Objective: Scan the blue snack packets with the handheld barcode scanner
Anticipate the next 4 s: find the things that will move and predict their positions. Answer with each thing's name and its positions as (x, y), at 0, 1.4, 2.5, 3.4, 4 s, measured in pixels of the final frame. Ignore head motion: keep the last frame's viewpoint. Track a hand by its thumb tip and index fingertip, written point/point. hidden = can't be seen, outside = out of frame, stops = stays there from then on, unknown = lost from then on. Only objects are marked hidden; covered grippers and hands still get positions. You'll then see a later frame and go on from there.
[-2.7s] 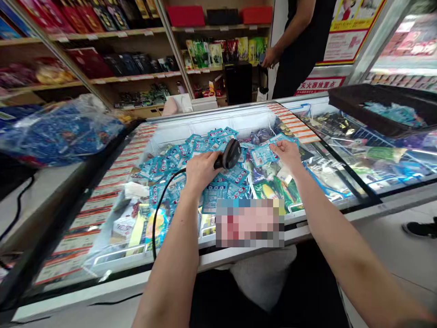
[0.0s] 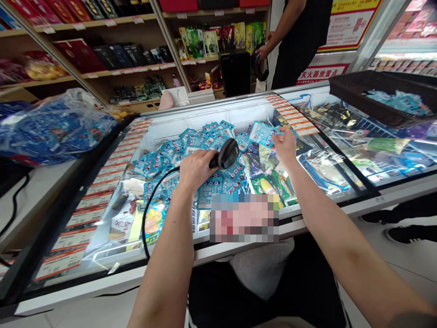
black handheld barcode scanner: (227, 154) (215, 149) (221, 152) (226, 157) (227, 157)
blue snack packet: (264, 135) (280, 137) (280, 137) hidden hidden
blue snack packet: hidden (242, 142) (251, 147) (253, 141) (252, 141)
left hand: (218, 165)/(217, 154) (208, 160)/(206, 149) (212, 163)/(212, 152) (216, 167)/(217, 156) (216, 167)/(217, 156)
right hand: (270, 134)/(274, 129) (259, 147)/(255, 137) (250, 154)/(254, 138) (258, 143)/(258, 133) (257, 142)/(257, 133)

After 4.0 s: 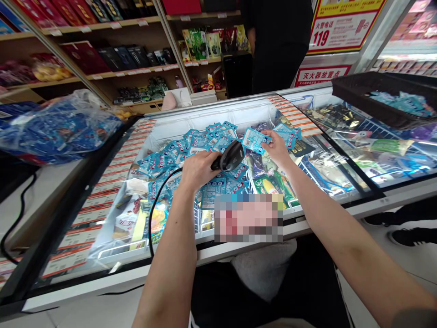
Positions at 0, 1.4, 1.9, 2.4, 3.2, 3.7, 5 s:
black handheld barcode scanner: (231, 157) (230, 155) (216, 147) (214, 146) (215, 147) (213, 146) (226, 155)
blue snack packet: (256, 141) (257, 140) (272, 136) (280, 136) stops
blue snack packet: (233, 168) (233, 168) (233, 168) (233, 168) (233, 168) (237, 156) (253, 141)
left hand: (220, 167)/(221, 156) (220, 166)/(220, 155) (211, 161)/(207, 149) (209, 161)/(205, 149) (210, 161)/(205, 151) (209, 161)/(204, 149) (216, 166)/(216, 155)
right hand: (260, 143)/(261, 134) (262, 142)/(263, 133) (280, 138)/(281, 129) (272, 144)/(272, 141) (234, 176)/(242, 162) (241, 161)/(243, 151) (258, 141)/(262, 136)

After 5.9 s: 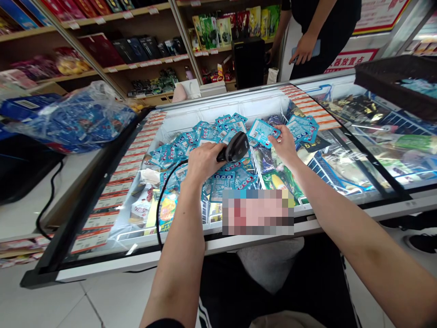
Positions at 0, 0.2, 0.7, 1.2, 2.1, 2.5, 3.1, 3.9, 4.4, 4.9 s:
black handheld barcode scanner: (236, 149) (236, 148) (236, 148) (231, 144) (226, 141) (226, 142) (228, 143) (231, 146) (233, 147) (235, 148)
blue snack packet: (264, 133) (264, 133) (265, 132) (285, 129) (293, 130) (293, 130) (293, 130) hidden hidden hidden
blue snack packet: (251, 137) (251, 137) (251, 137) (251, 137) (251, 137) (251, 137) (258, 146) (260, 133) stops
left hand: (226, 159)/(226, 148) (225, 159)/(226, 148) (226, 158)/(226, 148) (223, 156)/(222, 144) (219, 155)/(216, 142) (219, 154)/(216, 143) (220, 155)/(218, 144) (222, 157)/(221, 145) (224, 158)/(224, 146) (225, 159)/(225, 148)
right hand: (267, 132)/(272, 129) (268, 132)/(272, 129) (269, 132)/(274, 129) (291, 125)/(297, 123) (273, 139)/(271, 128) (262, 145)/(258, 143) (259, 150)/(261, 137) (266, 134)/(272, 128) stops

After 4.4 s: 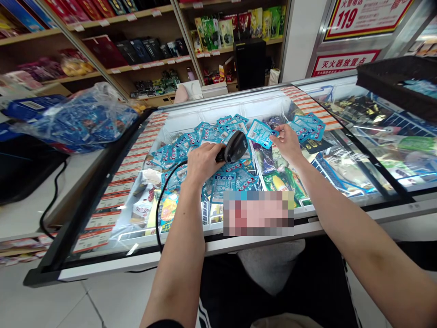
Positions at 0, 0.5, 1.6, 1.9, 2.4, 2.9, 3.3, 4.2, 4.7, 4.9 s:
black handheld barcode scanner: (234, 148) (236, 149) (232, 146) (229, 144) (226, 142) (223, 141) (224, 142) (226, 142) (227, 142) (230, 144)
blue snack packet: (262, 134) (262, 135) (278, 135) (289, 134) (295, 132) (293, 138) (293, 138) (293, 138) hidden hidden
blue snack packet: hidden hidden hidden hidden hidden hidden hidden (253, 160) (263, 147) (263, 138)
left hand: (225, 159)/(225, 147) (226, 160)/(227, 149) (224, 157)/(223, 146) (222, 156)/(220, 145) (219, 155)/(216, 144) (217, 154)/(214, 143) (219, 154)/(214, 144) (219, 155)/(216, 144) (221, 155)/(217, 144) (223, 156)/(220, 146)
right hand: (267, 135)/(273, 130) (267, 136)/(273, 131) (286, 131)/(288, 126) (293, 133)/(300, 130) (295, 132)/(296, 129) (247, 166)/(257, 163) (251, 173)/(255, 160) (253, 167)/(253, 151) (267, 141)/(271, 136) (271, 137)/(278, 132)

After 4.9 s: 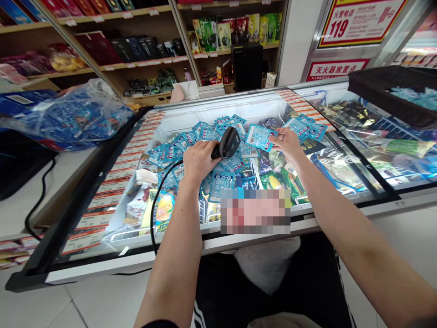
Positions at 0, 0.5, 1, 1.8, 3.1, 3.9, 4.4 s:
black handheld barcode scanner: (228, 144) (236, 149) (237, 150) (233, 147) (231, 145) (234, 148) (240, 152)
blue snack packet: (261, 138) (260, 137) (261, 136) (285, 136) (285, 137) hidden hidden
blue snack packet: hidden hidden hidden (250, 149) (250, 152) (267, 141) (269, 136)
left hand: (222, 156)/(218, 145) (226, 159)/(226, 149) (227, 159)/(227, 150) (224, 158)/(223, 148) (221, 157)/(221, 146) (224, 158)/(225, 147) (230, 161)/(231, 151)
right hand: (269, 137)/(275, 133) (268, 137)/(275, 132) (268, 136)/(275, 132) (288, 133)/(292, 128) (254, 154)/(255, 148) (267, 140)/(268, 134) (271, 136)/(272, 130)

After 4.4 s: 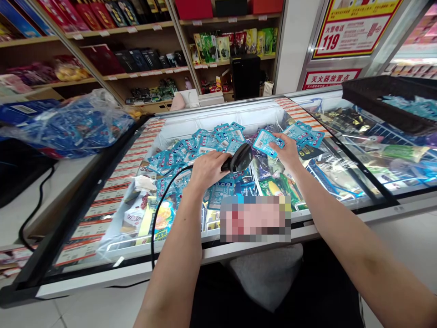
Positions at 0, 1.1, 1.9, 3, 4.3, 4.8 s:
black handheld barcode scanner: (240, 159) (242, 160) (229, 151) (215, 145) (223, 148) (233, 154)
blue snack packet: (268, 143) (267, 144) (284, 140) (290, 143) (290, 143) hidden
blue snack packet: hidden hidden hidden (236, 149) (255, 148) (262, 141)
left hand: (230, 168)/(230, 158) (232, 169)/(233, 159) (221, 163)/(219, 152) (211, 159)/(206, 150) (217, 161)/(214, 150) (223, 164)/(223, 154)
right hand: (270, 142)/(271, 137) (270, 144)/(270, 138) (288, 139)/(292, 131) (264, 151)/(260, 146) (259, 153)/(260, 142) (270, 143)/(270, 135)

